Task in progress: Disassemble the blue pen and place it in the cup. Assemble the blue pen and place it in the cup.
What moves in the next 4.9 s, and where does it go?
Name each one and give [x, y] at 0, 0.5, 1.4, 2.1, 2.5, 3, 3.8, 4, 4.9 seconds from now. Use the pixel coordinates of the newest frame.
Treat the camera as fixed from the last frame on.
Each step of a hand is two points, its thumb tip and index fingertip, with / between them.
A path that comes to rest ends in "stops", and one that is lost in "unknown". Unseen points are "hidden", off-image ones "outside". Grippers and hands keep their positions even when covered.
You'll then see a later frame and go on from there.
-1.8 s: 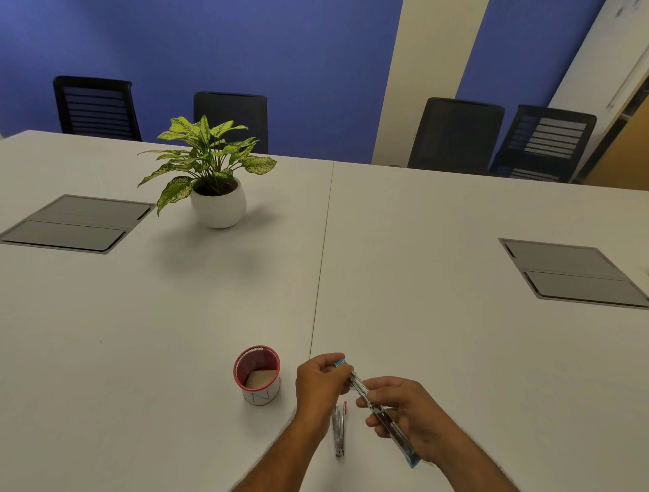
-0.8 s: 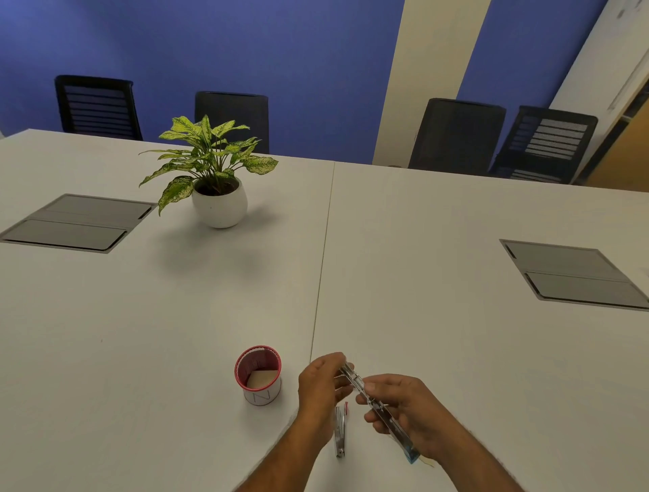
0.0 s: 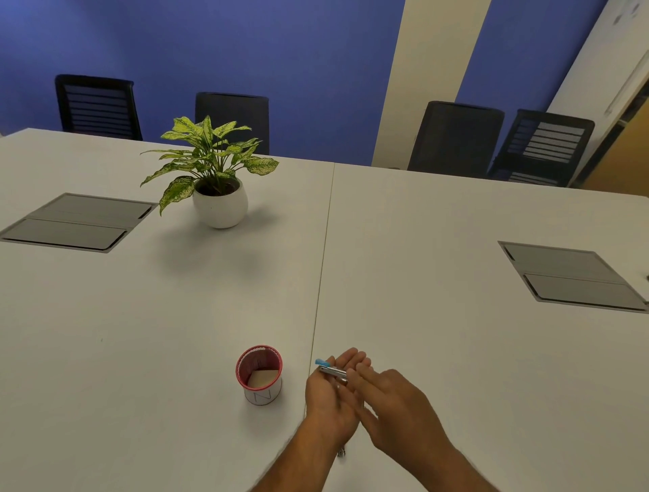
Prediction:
blue and silver stapler: [343, 375] [365, 394] [371, 423] [370, 436] stops
left hand: [333, 362]/[360, 356] [315, 358]/[340, 358] [268, 363]/[265, 361] [270, 371]/[270, 361] [293, 364]/[291, 361] [337, 391]/[328, 359] [340, 377]/[335, 360] [347, 373]/[336, 373] [348, 379]/[343, 383]
right hand: [359, 407]/[347, 380] [350, 406]/[367, 396] [373, 433]/[371, 430] [359, 439]/[370, 433] [362, 411]/[372, 407] [362, 410]/[365, 376] [365, 382]/[373, 373] [362, 384]/[370, 375] [362, 389]/[371, 374]

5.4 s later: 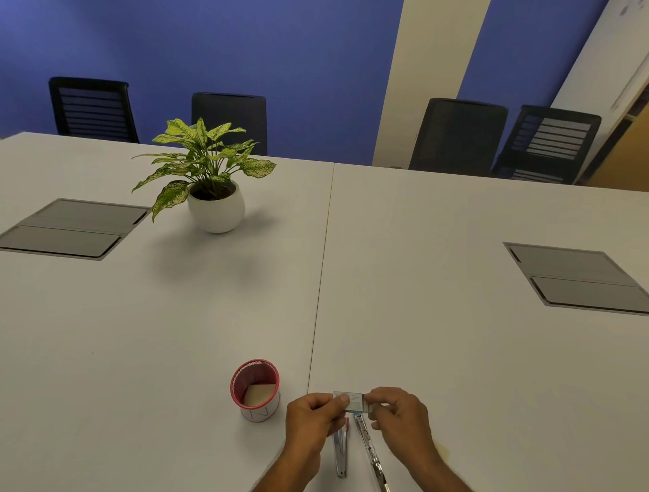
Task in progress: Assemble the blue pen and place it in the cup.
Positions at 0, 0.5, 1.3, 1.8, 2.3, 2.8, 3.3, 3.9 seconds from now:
left hand: [347, 400]/[345, 406] [346, 401]/[344, 404] [335, 399]/[319, 396] [336, 398]/[321, 396] [343, 398]/[328, 395] [342, 398]/[333, 394] [346, 398]/[339, 388] [334, 396]/[330, 381]
right hand: [377, 410]/[363, 400] [364, 413]/[368, 411] [389, 431]/[386, 428] [378, 440]/[378, 436] [374, 402]/[368, 404] [369, 402]/[370, 402] [366, 399]/[366, 399] [366, 403]/[364, 388]

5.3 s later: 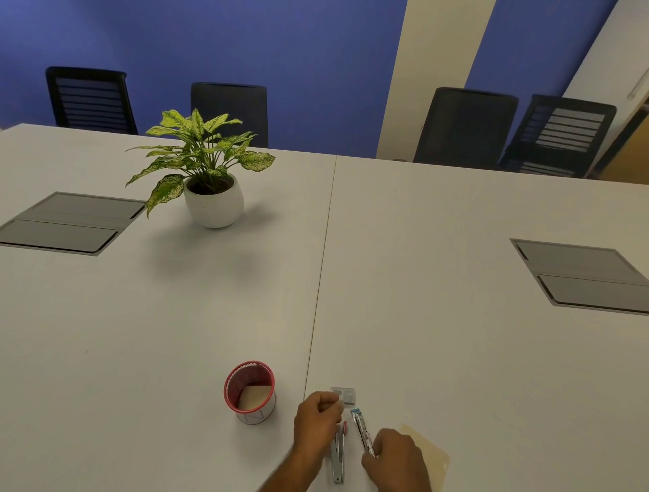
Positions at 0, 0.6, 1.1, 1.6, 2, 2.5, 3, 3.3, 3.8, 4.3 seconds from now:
blue and silver stapler: [368, 445] [369, 429] [374, 436] [373, 432] [368, 436] [360, 428] [351, 423] [351, 421] [354, 420] [358, 421]
left hand: [340, 404]/[338, 400] [352, 404]/[361, 395] [359, 404]/[367, 396] [359, 401]/[367, 394] [349, 397]/[357, 389] [337, 390]/[343, 382] [328, 388]/[333, 378] [327, 386]/[333, 377] [330, 387]/[336, 378] [333, 388]/[338, 379]
right hand: [364, 448]/[375, 451] [357, 438]/[360, 420] [361, 437]/[344, 395] [362, 438]/[364, 413] [359, 419]/[360, 410] [362, 432]/[351, 417] [387, 422]/[390, 427] [373, 440]/[385, 441] [380, 433]/[382, 432] [367, 393]/[366, 382]

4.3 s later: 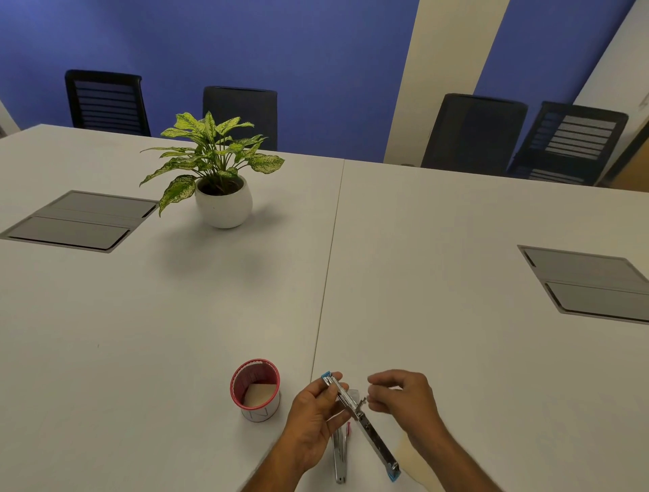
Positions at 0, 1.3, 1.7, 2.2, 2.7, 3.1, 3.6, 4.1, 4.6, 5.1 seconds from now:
blue and silver stapler: [362, 421] [349, 396] [356, 400] [375, 424] [375, 435] [373, 440] [371, 441] [368, 440] [367, 439] [357, 427]
left hand: [338, 388]/[343, 379] [344, 388]/[349, 376] [343, 388]/[348, 378] [346, 397]/[352, 389] [359, 414]/[356, 396] [348, 407]/[349, 389] [342, 407]/[346, 389] [336, 389]/[346, 391] [328, 390]/[341, 387] [315, 390]/[325, 386]
right hand: [371, 394]/[370, 383] [351, 391]/[354, 376] [349, 407]/[354, 387] [361, 409]/[360, 409] [363, 421]/[362, 419] [361, 425]/[361, 422] [360, 427]/[360, 424] [357, 426]/[359, 424] [353, 424]/[361, 419] [374, 460]/[368, 420]

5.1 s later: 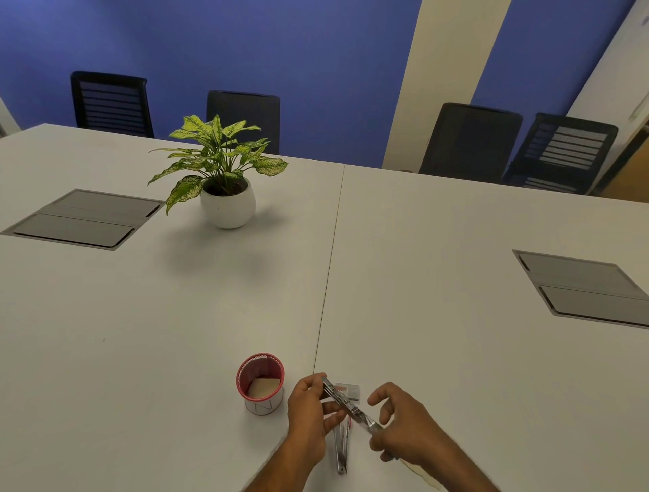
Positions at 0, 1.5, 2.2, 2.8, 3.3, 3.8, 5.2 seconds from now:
blue and silver stapler: [360, 417] [355, 423] [352, 410] [338, 421] [344, 422] [349, 412] [354, 405]
pale yellow paper note: [421, 472] [421, 472] [421, 472] [428, 452] [425, 457] [411, 427] [408, 401]
left hand: [319, 383]/[328, 379] [329, 362]/[361, 394] [362, 387]/[369, 398] [361, 417]/[349, 421] [369, 427]/[361, 431] [373, 414]/[362, 405] [386, 397]/[373, 396]
right hand: [376, 447]/[371, 410] [351, 419]/[340, 420] [367, 420]/[366, 418] [413, 464]/[426, 430] [414, 446]/[420, 442] [398, 416]/[398, 403] [395, 395]/[393, 395]

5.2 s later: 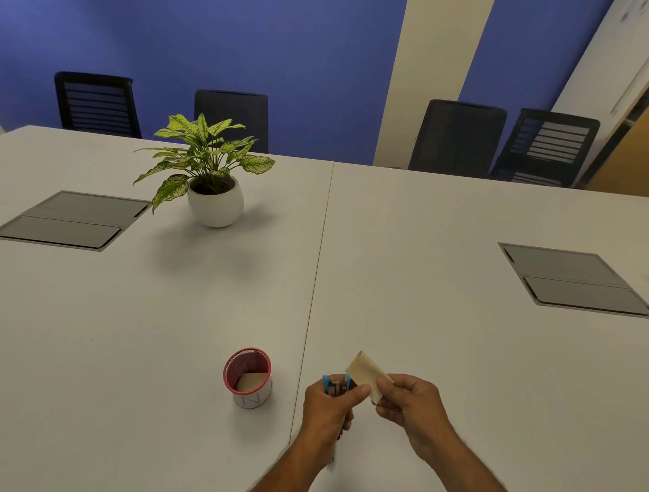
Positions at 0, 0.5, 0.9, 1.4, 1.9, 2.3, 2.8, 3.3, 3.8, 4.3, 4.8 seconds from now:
blue and silver stapler: [338, 394] [336, 391] [338, 393] [343, 393] [345, 397] [342, 393] [341, 386] [379, 374] [385, 388] [390, 393] [388, 410]
pale yellow paper note: [369, 377] [366, 378] [370, 381] [375, 389] [377, 400] [365, 394] [352, 375] [346, 394] [345, 381] [344, 367] [347, 366]
left hand: [368, 385]/[356, 385] [363, 384]/[355, 381] [367, 388]/[358, 385] [373, 395]/[361, 389] [376, 403]/[362, 396] [364, 400]/[353, 393] [354, 381]/[347, 392] [347, 385]/[345, 383] [333, 376]/[337, 370] [344, 378]/[339, 368] [340, 374]/[341, 360]
right hand: [378, 383]/[376, 384] [376, 383]/[371, 388] [379, 383]/[375, 387] [378, 379]/[374, 380] [375, 373]/[369, 376] [362, 370]/[377, 369] [329, 389]/[344, 396] [385, 354]/[370, 356] [391, 361]/[357, 368] [370, 387]/[380, 370] [372, 380]/[367, 387]

